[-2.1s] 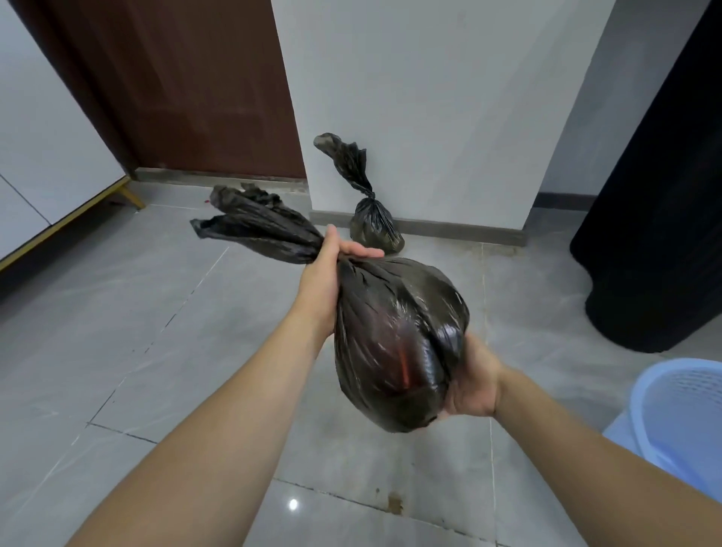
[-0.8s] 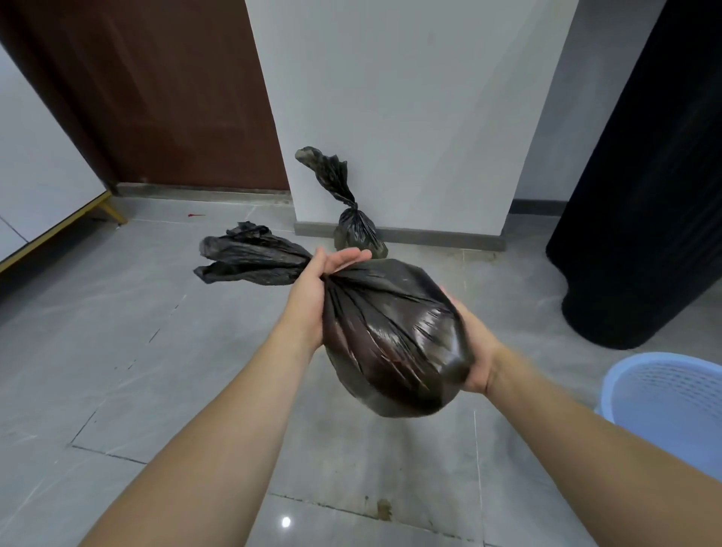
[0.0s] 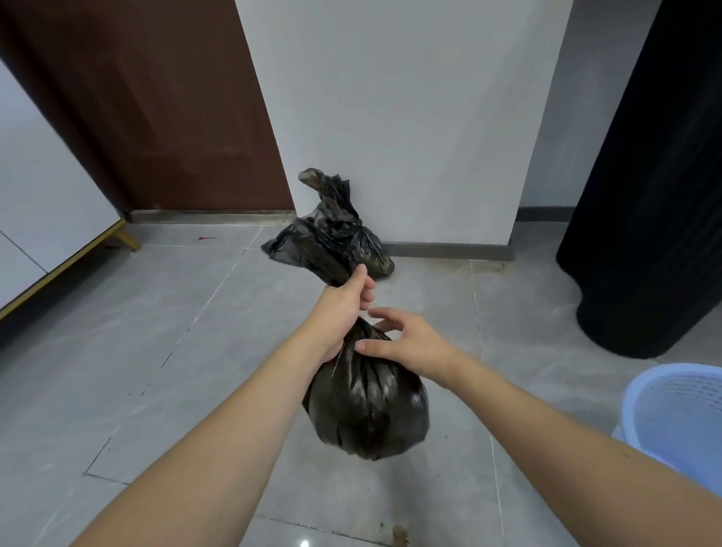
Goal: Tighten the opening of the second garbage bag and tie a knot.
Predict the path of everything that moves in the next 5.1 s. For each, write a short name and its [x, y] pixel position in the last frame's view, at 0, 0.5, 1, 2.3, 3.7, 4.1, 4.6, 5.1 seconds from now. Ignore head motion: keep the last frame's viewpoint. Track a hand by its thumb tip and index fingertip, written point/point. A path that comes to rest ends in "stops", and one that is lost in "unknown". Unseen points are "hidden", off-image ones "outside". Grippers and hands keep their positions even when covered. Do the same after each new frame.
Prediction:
black garbage bag: [365, 395] [378, 373] [379, 374] [416, 430] [409, 414] [407, 430] [421, 404] [384, 431]
left hand: [361, 265]/[376, 289] [343, 288]/[355, 280] [365, 303]/[379, 305] [355, 345]/[364, 320] [362, 321]/[350, 338] [360, 363]/[362, 367] [394, 357]/[383, 364] [366, 327]/[374, 328]
right hand: [352, 343]/[364, 310] [377, 328]/[383, 325] [382, 329]/[369, 299] [396, 365]/[407, 377] [409, 356]/[397, 363] [404, 343]/[394, 325] [402, 370]/[401, 370] [407, 367]/[405, 377]

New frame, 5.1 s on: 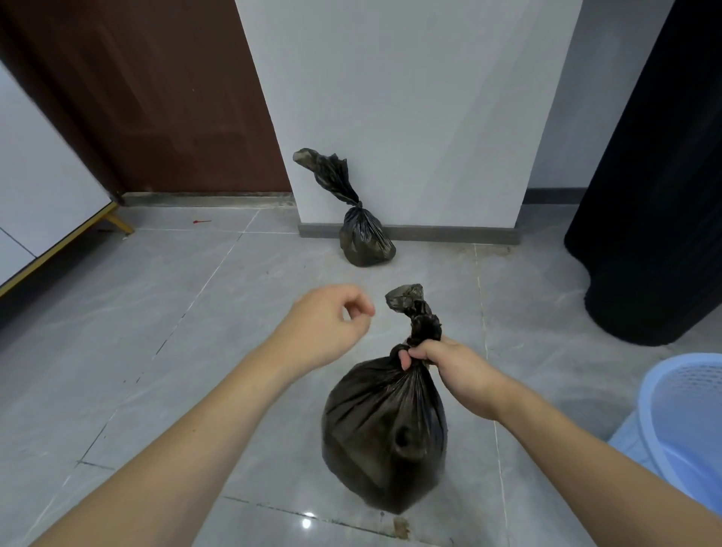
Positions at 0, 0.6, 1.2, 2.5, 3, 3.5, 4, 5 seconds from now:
black garbage bag: [386, 424] [398, 399] [401, 407] [399, 417] [400, 419] [400, 417] [404, 419] [394, 414]
left hand: [367, 315]/[375, 316] [382, 355]/[384, 357] [379, 363]/[382, 362] [389, 380]/[392, 381] [382, 381]/[385, 382] [396, 377]/[392, 376] [384, 369]/[388, 368] [377, 365]/[387, 362]
right hand: [411, 357]/[408, 368] [403, 359]/[398, 363] [402, 371]/[396, 376] [401, 383]/[397, 390] [402, 384]/[393, 376] [402, 378]/[389, 371] [403, 365]/[389, 374] [420, 359]/[408, 354]

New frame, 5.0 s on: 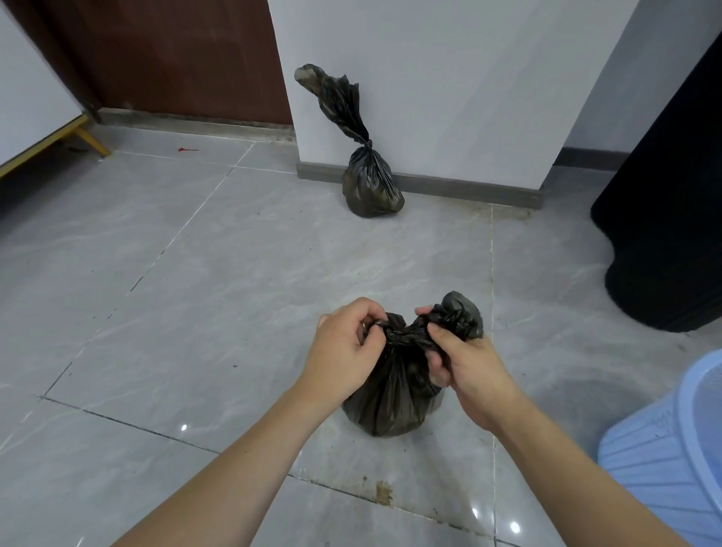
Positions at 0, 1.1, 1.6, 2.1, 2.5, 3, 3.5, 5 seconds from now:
black garbage bag: [393, 383] [387, 384] [384, 390] [398, 388] [389, 380] [378, 377] [378, 386] [385, 399]
left hand: [378, 327]/[390, 325] [382, 325]/[383, 322] [386, 327]/[392, 332] [384, 342]/[401, 340] [374, 325]/[393, 321] [369, 311]/[373, 296] [359, 314]/[368, 307] [371, 317]/[374, 326]
right hand: [428, 325]/[415, 318] [448, 339]/[428, 312] [432, 333]/[415, 322] [416, 334]/[402, 317] [404, 314]/[415, 304] [396, 316]/[389, 305] [382, 328]/[378, 326] [389, 325]/[389, 347]

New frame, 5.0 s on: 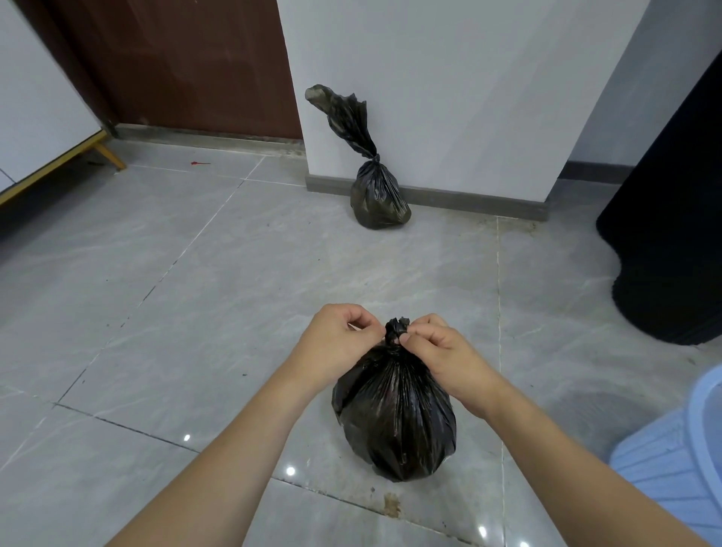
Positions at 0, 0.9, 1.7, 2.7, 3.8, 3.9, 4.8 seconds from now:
black garbage bag: [395, 408] [394, 409] [396, 416] [398, 417] [400, 422] [401, 424] [404, 436]
left hand: [381, 326]/[384, 335] [374, 333]/[376, 339] [381, 337]/[387, 335] [383, 331]/[389, 327] [389, 344]/[394, 344] [387, 349]/[395, 350] [389, 368]/[387, 360]
right hand: [398, 335]/[399, 356] [397, 337]/[399, 357] [399, 344]/[408, 361] [405, 338]/[382, 345] [407, 331]/[397, 324] [404, 336]/[397, 327] [405, 349]/[403, 344]

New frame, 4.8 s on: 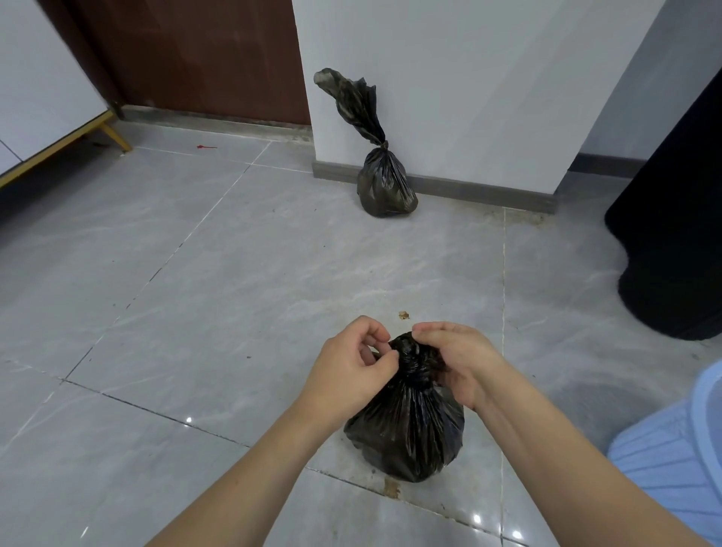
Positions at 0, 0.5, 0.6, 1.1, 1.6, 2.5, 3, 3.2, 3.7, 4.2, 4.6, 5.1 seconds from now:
black garbage bag: [407, 417] [405, 415] [406, 415] [405, 415] [405, 417] [408, 414] [406, 408] [404, 408] [400, 411] [393, 404] [393, 413] [393, 412]
left hand: [395, 351]/[393, 343] [398, 348]/[388, 342] [392, 346]/[387, 347] [387, 339]/[387, 346] [382, 343]/[384, 349] [394, 346]/[396, 336] [385, 336]/[382, 336] [382, 332]/[381, 337] [366, 336]/[372, 341] [354, 316]/[360, 319] [374, 343]/[370, 349] [368, 306]/[372, 325]
right hand: [410, 334]/[408, 329] [406, 330]/[403, 326] [406, 330]/[403, 325] [405, 330]/[406, 325] [398, 336]/[398, 334] [417, 340]/[401, 324] [403, 335]/[400, 317] [399, 336]/[397, 318] [407, 339]/[391, 317] [405, 341]/[403, 339] [396, 345]/[393, 360] [385, 360]/[375, 364]

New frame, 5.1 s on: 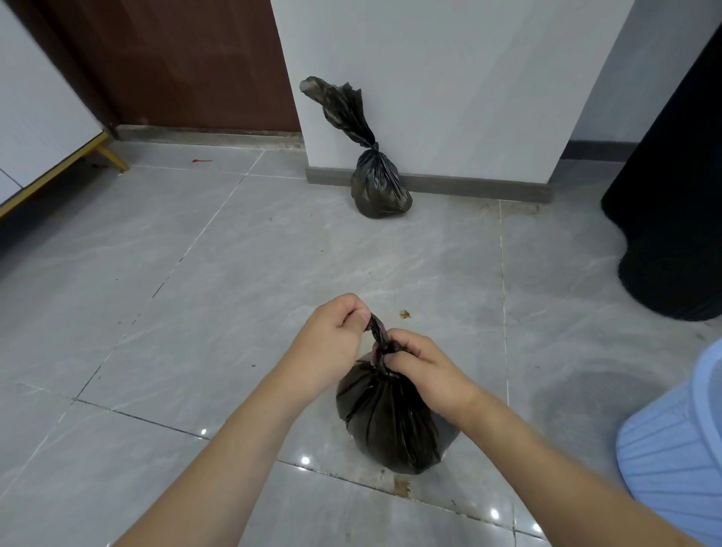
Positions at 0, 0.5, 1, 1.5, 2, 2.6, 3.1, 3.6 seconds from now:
black garbage bag: [394, 412] [418, 434] [431, 429] [432, 434] [436, 433] [467, 435] [487, 323] [464, 159]
left hand: [363, 308]/[368, 327] [357, 301]/[359, 311] [382, 346]/[386, 352] [366, 321]/[373, 333] [362, 325]/[371, 332] [436, 411]/[420, 396] [436, 298]/[444, 299] [429, 148]/[440, 147]
right hand: [383, 361]/[374, 365] [388, 359]/[386, 367] [402, 347]/[383, 346] [401, 348]/[391, 358] [393, 357]/[398, 375] [436, 356]/[437, 356] [470, 212]/[467, 220] [466, 83]/[459, 86]

